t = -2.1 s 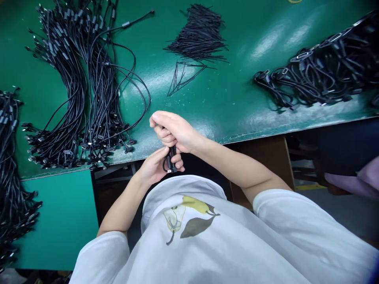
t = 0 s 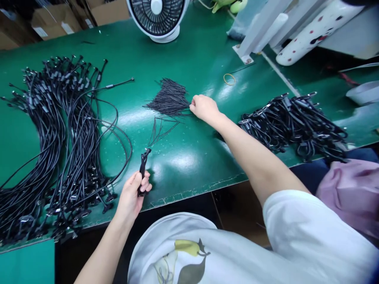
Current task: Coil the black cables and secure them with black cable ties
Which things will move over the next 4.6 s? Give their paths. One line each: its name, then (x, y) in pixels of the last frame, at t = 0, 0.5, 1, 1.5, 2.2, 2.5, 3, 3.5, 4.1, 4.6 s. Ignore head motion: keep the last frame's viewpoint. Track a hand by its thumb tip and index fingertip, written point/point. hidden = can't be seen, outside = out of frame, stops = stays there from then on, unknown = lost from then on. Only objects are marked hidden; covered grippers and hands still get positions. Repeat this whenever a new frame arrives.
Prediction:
black cable: (143, 170) (139, 178) (144, 180) (139, 230) (142, 198) (137, 214) (139, 205) (137, 193) (149, 193) (155, 195)
black cable tie: (187, 106) (191, 112) (138, 186) hidden hidden hidden hidden hidden hidden hidden
left hand: (143, 171)/(148, 174) (139, 180)/(145, 178) (143, 187)/(148, 185) (150, 214)/(147, 219) (140, 212)/(148, 215) (135, 203)/(144, 200) (142, 208)/(147, 190) (141, 202)/(143, 186) (153, 204)/(145, 174) (158, 203)/(159, 189)
right hand: (192, 104)/(195, 105) (195, 111)/(193, 110) (148, 196)/(147, 192) (148, 218)/(156, 211) (143, 191)/(150, 197) (139, 211)/(146, 212) (140, 207)/(149, 212) (137, 207)/(142, 192) (155, 200)/(149, 182) (158, 199)/(152, 191)

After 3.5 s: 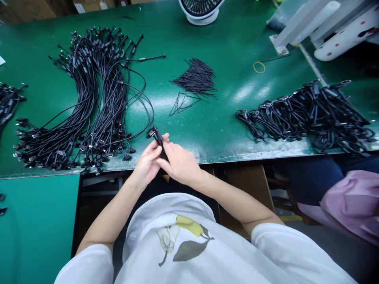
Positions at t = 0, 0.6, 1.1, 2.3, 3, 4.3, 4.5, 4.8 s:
black cable: (160, 143) (170, 145) (174, 147) hidden hidden hidden hidden hidden
black cable: (153, 109) (153, 109) (153, 109) (153, 109) (148, 107) (150, 125) (146, 136) (137, 130)
left hand: (164, 146)/(167, 137) (174, 150)/(170, 127) (179, 149)/(180, 140) (114, 136)/(119, 132) (60, 147)/(60, 138) (113, 110)/(109, 109) (109, 118)/(107, 118) (100, 101)/(101, 103)
right hand: (158, 154)/(161, 148) (173, 152)/(169, 140) (175, 153)/(170, 149) unknown

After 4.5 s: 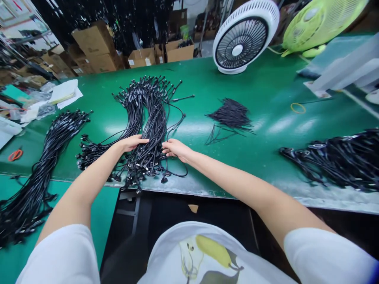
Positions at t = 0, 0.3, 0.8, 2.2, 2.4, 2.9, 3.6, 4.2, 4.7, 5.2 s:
black cable: hidden hidden (126, 108) (281, 231) (248, 156) (226, 166) (200, 173) (206, 177) (202, 174) (192, 158)
black cable: (181, 160) (173, 154) (180, 162) hidden hidden hidden hidden hidden hidden hidden
left hand: (153, 141)/(150, 141) (153, 128)/(151, 129) (122, 111)/(123, 112) (152, 181)/(154, 187) (168, 190)/(166, 200) (199, 207)/(186, 228) (172, 169)/(166, 191) (187, 180)/(195, 195) (194, 183)/(203, 190) (172, 164)/(179, 157)
right hand: (160, 145)/(163, 145) (143, 137)/(147, 140) (153, 145)/(156, 145) outside/(375, 263) (311, 264)/(272, 246) (209, 179)/(202, 172) (214, 185)/(205, 178) (233, 181)/(227, 182) (240, 177)/(230, 175) (257, 184)/(249, 177)

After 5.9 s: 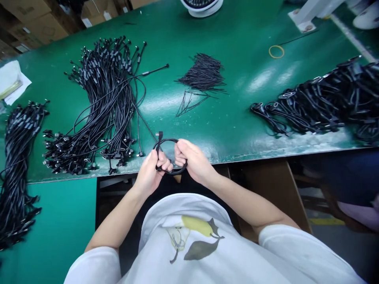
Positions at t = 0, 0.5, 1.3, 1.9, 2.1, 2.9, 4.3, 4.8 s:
black cable: (171, 155) (173, 167) (182, 170) (181, 175) (193, 179) hidden (187, 157) (187, 159)
left hand: (156, 148)/(162, 162) (176, 168)/(178, 175) (185, 172)/(190, 173) (187, 163)/(186, 176) (196, 170)/(201, 183) unknown
right hand: (176, 144)/(176, 156) (169, 155)/(165, 158) (172, 143)/(171, 154) (184, 173)/(185, 167) (199, 177)/(199, 169) (192, 163)/(196, 163) (185, 163)/(185, 159) (190, 169)/(192, 165)

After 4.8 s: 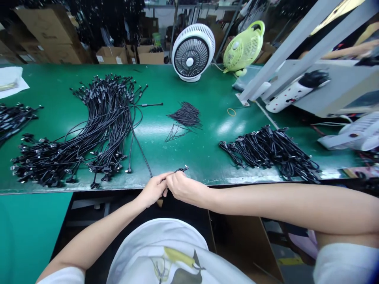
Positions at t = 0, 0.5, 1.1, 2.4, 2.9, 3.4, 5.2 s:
black cable: (172, 177) (159, 168) (156, 179) (180, 173) (178, 162) (181, 161) (193, 174)
left hand: (172, 180)/(175, 175) (157, 168)/(165, 169) (154, 173)/(165, 181) (169, 179)/(176, 167) (171, 160)/(170, 147) (179, 155)/(177, 146) unknown
right hand: (174, 185)/(175, 183) (158, 172)/(162, 181) (161, 178)/(164, 186) (177, 170)/(175, 180) (183, 171)/(180, 168) (183, 169)/(182, 165) (196, 178)/(187, 175)

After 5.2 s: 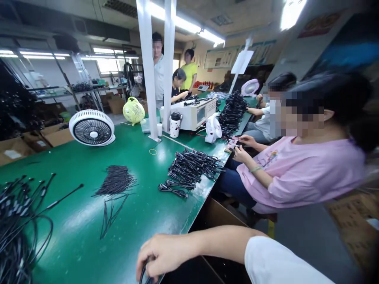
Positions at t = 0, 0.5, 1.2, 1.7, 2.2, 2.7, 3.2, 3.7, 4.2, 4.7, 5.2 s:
black cable: (145, 274) (149, 251) (126, 266) outside outside outside (136, 268) (140, 256) (171, 175) hidden hidden
right hand: (151, 276)/outside (160, 229)/(154, 234) (142, 253)/(138, 254) outside outside (120, 257)/(125, 263) (129, 254)/(137, 252) (136, 232)/(136, 234) (164, 174)/(164, 174) (110, 248)/(110, 243) outside

